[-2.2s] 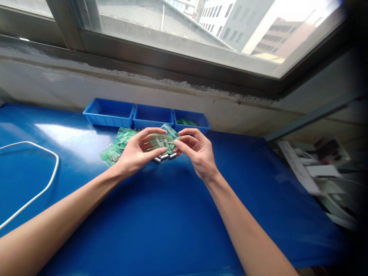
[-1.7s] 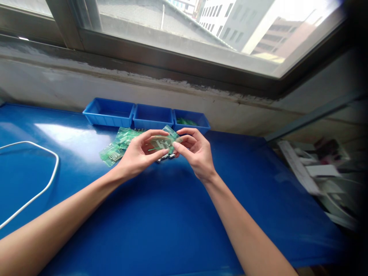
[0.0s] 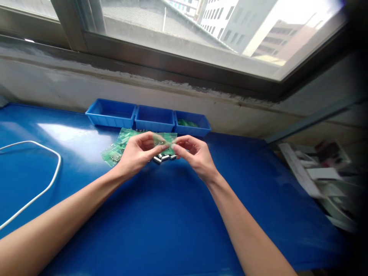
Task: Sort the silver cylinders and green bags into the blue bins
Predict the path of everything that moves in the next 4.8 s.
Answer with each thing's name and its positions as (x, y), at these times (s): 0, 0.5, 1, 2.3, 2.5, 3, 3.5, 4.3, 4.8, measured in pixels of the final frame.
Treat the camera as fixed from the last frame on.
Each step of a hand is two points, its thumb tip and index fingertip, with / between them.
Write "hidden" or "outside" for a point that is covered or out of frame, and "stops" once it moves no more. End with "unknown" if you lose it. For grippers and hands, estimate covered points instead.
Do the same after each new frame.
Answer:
green plastic bag of small parts: (164, 141) (188, 120) (188, 123) hidden hidden hidden hidden hidden hidden
green plastic bag of small parts: hidden hidden hidden (167, 130) (187, 119) (185, 121) (185, 121) hidden hidden
green plastic bag of small parts: hidden hidden hidden hidden hidden (154, 143) (149, 145) (182, 125) (186, 121)
left hand: (171, 149)/(166, 143) (163, 139)/(164, 133) (146, 144)/(154, 136) (143, 137)/(146, 129) (147, 143)/(152, 136) (154, 150)/(156, 136) (147, 139)/(147, 138) (151, 150)/(155, 142) (153, 153)/(155, 146)
right hand: (172, 147)/(173, 147) (192, 125)/(194, 126) (199, 124)/(201, 131) (172, 134)/(177, 133) (188, 128)/(194, 125) (169, 146)/(169, 137) (166, 147)/(165, 135) (183, 130)/(188, 131) (183, 132)/(184, 131)

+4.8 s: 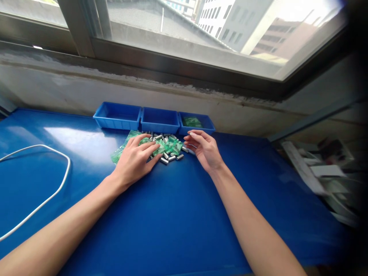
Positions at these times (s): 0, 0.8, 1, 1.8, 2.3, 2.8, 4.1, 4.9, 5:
green plastic bag of small parts: (161, 146) (160, 146) (159, 145) (157, 144) (156, 145) (158, 145) (166, 147) (173, 139) (182, 132)
left hand: (160, 154)/(162, 148) (159, 152)/(158, 143) (159, 152)/(158, 139) (152, 143)/(154, 143) (158, 148)/(158, 139) (155, 144)/(157, 142) (163, 145)/(163, 135) (159, 144)/(160, 138) (160, 147)/(162, 142)
right hand: (190, 133)/(190, 132) (190, 135)/(187, 134) (190, 135)/(187, 134) (191, 134)/(188, 134) (193, 133)/(188, 133) (192, 134)/(187, 134) (170, 150)/(170, 134) (179, 137)/(185, 137) (187, 132)/(193, 134)

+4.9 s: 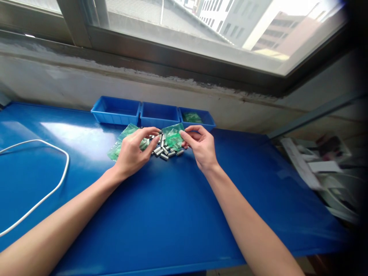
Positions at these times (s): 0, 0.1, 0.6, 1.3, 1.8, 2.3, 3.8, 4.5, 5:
green plastic bag of small parts: (173, 133) (183, 127) (191, 117) (191, 117) (191, 117) hidden hidden hidden hidden
green plastic bag of small parts: (174, 143) (174, 143) (174, 143) (177, 133) (171, 136) (191, 121) (196, 116) (196, 116) hidden
green plastic bag of small parts: (129, 132) (129, 132) (129, 132) (129, 132) (129, 132) (129, 132) (134, 124) (153, 143) (198, 118)
left hand: (159, 139)/(160, 133) (160, 142)/(162, 137) (166, 158)/(167, 143) (164, 148)/(165, 138) (159, 142)/(160, 142) (156, 141)/(160, 138) (133, 117)/(128, 113) (158, 134)/(153, 138) (170, 147)/(173, 133)
right hand: (179, 132)/(185, 132) (187, 127)/(194, 130) (177, 139)/(180, 131) (174, 140)/(183, 119) (173, 141)/(173, 138) (194, 126)/(198, 127) (175, 138)/(174, 138) (162, 147)/(163, 141) (205, 120)/(206, 121)

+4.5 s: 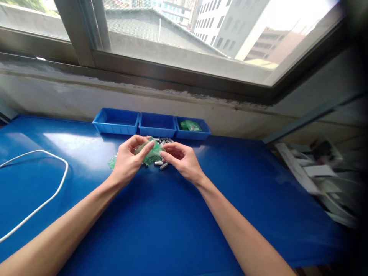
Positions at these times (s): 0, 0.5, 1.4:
green plastic bag of small parts: (151, 152) (193, 127) (194, 126)
green plastic bag of small parts: (141, 152) (141, 152) (151, 153)
left hand: (155, 143)/(150, 146) (167, 155)/(170, 141) (152, 151)/(153, 143)
right hand: (159, 156)/(161, 149) (200, 129)/(201, 129) (177, 144)/(172, 139)

